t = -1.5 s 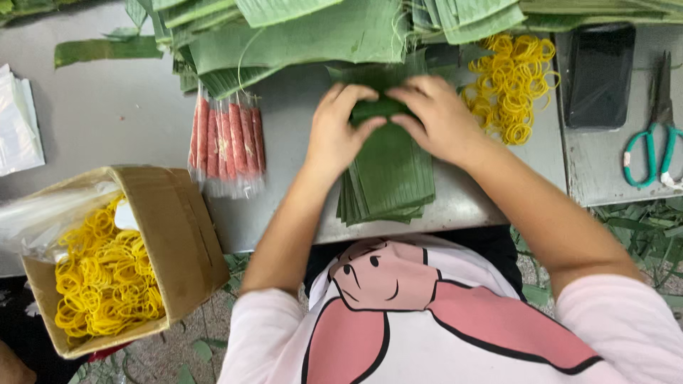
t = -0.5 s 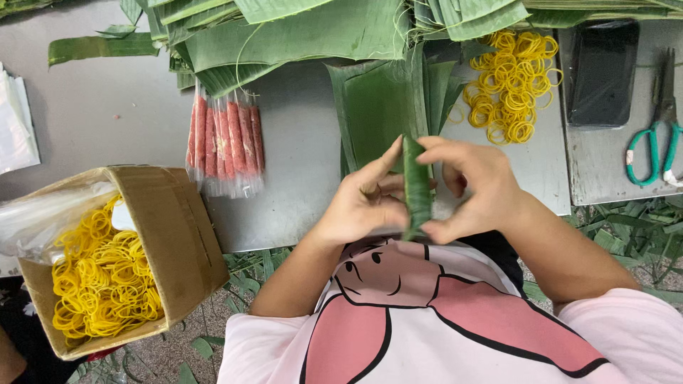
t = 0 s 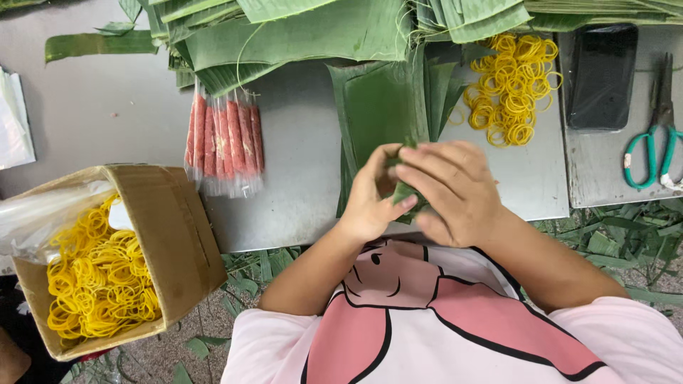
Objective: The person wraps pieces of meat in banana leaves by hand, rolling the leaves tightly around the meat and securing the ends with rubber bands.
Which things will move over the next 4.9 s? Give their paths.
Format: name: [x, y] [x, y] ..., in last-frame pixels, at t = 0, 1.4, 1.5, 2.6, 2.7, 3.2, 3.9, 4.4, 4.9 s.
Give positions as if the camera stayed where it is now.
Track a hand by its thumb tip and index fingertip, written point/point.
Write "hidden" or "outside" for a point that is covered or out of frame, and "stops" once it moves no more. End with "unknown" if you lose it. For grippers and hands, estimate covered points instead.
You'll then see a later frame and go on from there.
rolled banana leaf parcel: [406, 190] [440, 206] [441, 202] [421, 186] [419, 185] [405, 177] [391, 163] [327, 144] [388, 174]
yellow rubber band: hidden hidden hidden hidden hidden [430, 141] [389, 166] [385, 174] [396, 176]
left hand: [418, 200]/[410, 151] [425, 242]/[437, 158] [427, 238]/[436, 154] [417, 226]/[408, 145] [416, 224]/[407, 143] [409, 227]/[399, 136] [397, 205]/[384, 120] [365, 174]/[343, 110] [418, 209]/[374, 135]
right hand: [410, 209]/[404, 171] [445, 168]/[436, 170] [448, 164]/[435, 168] [470, 110]/[472, 100] [468, 110]/[467, 101] [440, 139]/[445, 132] [411, 215]/[415, 207] [440, 241]/[417, 225] [423, 191]/[397, 159]

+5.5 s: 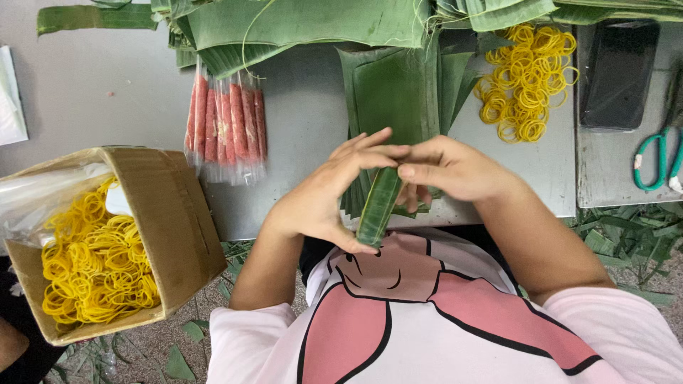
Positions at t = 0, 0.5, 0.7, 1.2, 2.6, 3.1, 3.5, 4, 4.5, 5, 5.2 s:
rolled banana leaf parcel: [379, 205] [300, 123] [305, 118] stops
banana leaf piece: hidden hidden hidden [317, 70] [421, 228] [401, 199] [412, 103] [391, 120] stops
plastic-wrapped pink meat stick: hidden hidden hidden hidden hidden hidden hidden [199, 93] [341, 146] [392, 158] [392, 155]
left hand: [373, 256]/[392, 164] [309, 161]/[287, 104] [298, 120]/[278, 79] [260, 42]/[279, 32] [364, 159]/[384, 157] [402, 199]/[399, 189] [332, 101]/[335, 58] [211, 109]/[194, 107] [349, 157]/[343, 117] [362, 150]/[363, 153] [363, 151]/[346, 165]
right hand: [407, 171]/[393, 185] outside outside/[361, 3] [390, 96]/[380, 109] [404, 196]/[389, 169] [411, 159]/[426, 159] [460, 174]/[446, 149] [398, 181]/[375, 165] [399, 161]/[386, 135] [419, 157]/[420, 172] [424, 149]/[419, 167]

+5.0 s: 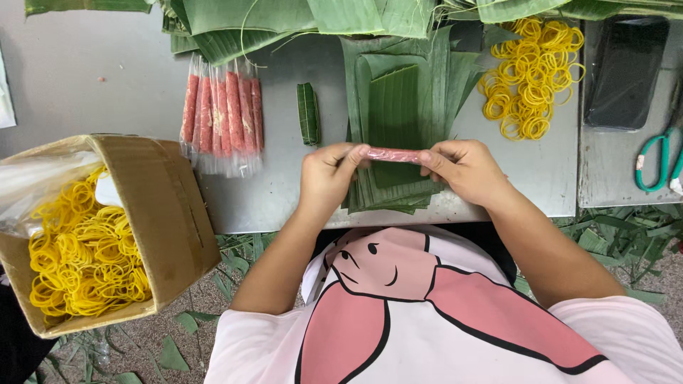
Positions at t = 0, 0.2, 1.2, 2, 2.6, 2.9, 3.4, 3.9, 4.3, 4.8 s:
banana leaf piece: [394, 115] [394, 115] [392, 106] [392, 102] [392, 115] [389, 131] [397, 121] hidden hidden hidden
banana leaf wrapper: [393, 181] [393, 181] [393, 181] [393, 181] [397, 164] [393, 150] [392, 131] [392, 117] [393, 113] [388, 103]
left hand: [363, 148]/[364, 151] [365, 149]/[347, 162] [392, 145]/[391, 133] [392, 148]/[391, 133] [363, 190]/[376, 176] [381, 178]/[391, 163] [392, 137]/[385, 123] [391, 133]/[389, 118] [389, 124]/[380, 111] [383, 117]/[382, 94]
right hand: [421, 156]/[421, 171] [426, 147]/[421, 166] [406, 151]/[403, 134] [408, 148]/[407, 130] [410, 147]/[407, 125] [413, 180]/[408, 146] [408, 162]/[404, 137] [408, 136]/[404, 119] [403, 123]/[404, 106] [405, 116]/[399, 90]

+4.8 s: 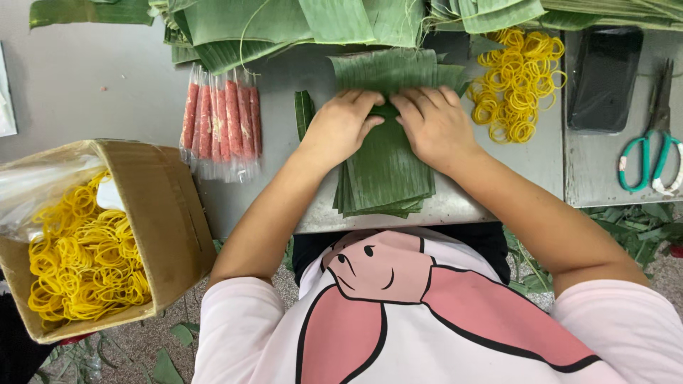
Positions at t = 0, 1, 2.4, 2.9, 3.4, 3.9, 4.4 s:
banana leaf wrapper: [385, 107] [429, 151] [417, 173] [424, 185] [401, 170] [405, 195] [403, 167]
left hand: [379, 121]/[379, 99] [426, 167]/[430, 137] [417, 174]/[417, 129] [423, 195]/[424, 137] [411, 210]/[400, 136] [392, 195]/[438, 172] [416, 211]/[412, 137]
right hand: [401, 121]/[395, 96] [465, 144]/[459, 121] [601, 202]/[648, 142] [419, 221]/[434, 160] [410, 212]/[412, 156] [408, 200]/[408, 187] [423, 186]/[420, 156]

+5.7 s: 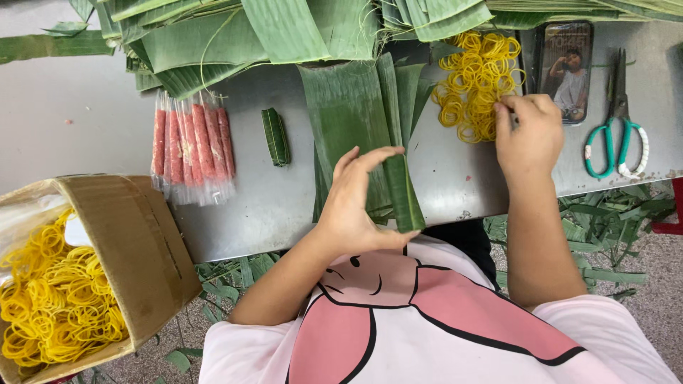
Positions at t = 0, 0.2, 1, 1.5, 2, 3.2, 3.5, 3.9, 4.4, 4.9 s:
banana leaf wrapper: [402, 192] [398, 185] [364, 155] [338, 152] [364, 160] [279, 145] [259, 142] stops
yellow rubber band: [497, 107] [493, 110] [358, 158] [349, 168] [365, 185] hidden hidden hidden hidden hidden
long banana leaf strip: [285, 30] [285, 30] [285, 30] [285, 30] [285, 30] [282, 114] [367, 100] [349, 192] [353, 130] [347, 126]
left hand: [412, 234]/[391, 152] [405, 227]/[387, 143] [371, 203]/[347, 112] [363, 178]/[304, 120] [387, 194]/[339, 124] [284, 137]/[286, 115] [325, 152]/[341, 150] [352, 175]/[358, 166] [223, 138]/[212, 119] [161, 119]/[151, 118]
right hand: [501, 110]/[504, 104] [491, 113]/[490, 106] [384, 209]/[385, 204] [446, 196]/[395, 179] [386, 194]/[369, 166] [334, 181]/[336, 179] [370, 120]/[359, 105] [359, 166]/[360, 143] [385, 148]/[380, 139] [349, 195]/[339, 168]

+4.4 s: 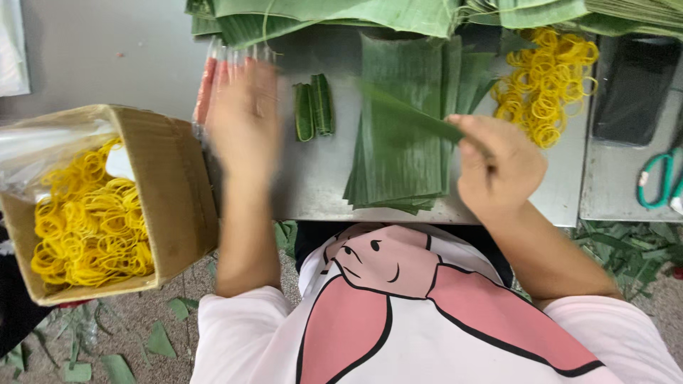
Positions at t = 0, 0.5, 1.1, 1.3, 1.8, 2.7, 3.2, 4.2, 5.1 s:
long banana leaf strip: [416, 117] [399, 114] [403, 111] [403, 111] [402, 110] [399, 103] [395, 113] [399, 129] [401, 118]
plastic-wrapped pink meat stick: hidden [206, 65] [404, 155] [403, 155] [405, 152] hidden hidden hidden hidden
left hand: [272, 106]/[265, 85] [212, 78]/[203, 75] [372, 153]/[383, 155] [382, 156]/[373, 160] [399, 164]/[398, 148] [394, 134]/[392, 122] [387, 208]/[393, 179] [396, 141]/[392, 129] [390, 130]/[386, 114]
right hand: [443, 141]/[440, 131] [387, 185]/[381, 156] [440, 149]/[430, 166] [426, 153]/[442, 163] [422, 168]/[416, 148] [412, 136]/[408, 118] [412, 136]/[406, 117] [410, 167]/[407, 143] [407, 131]/[407, 112]

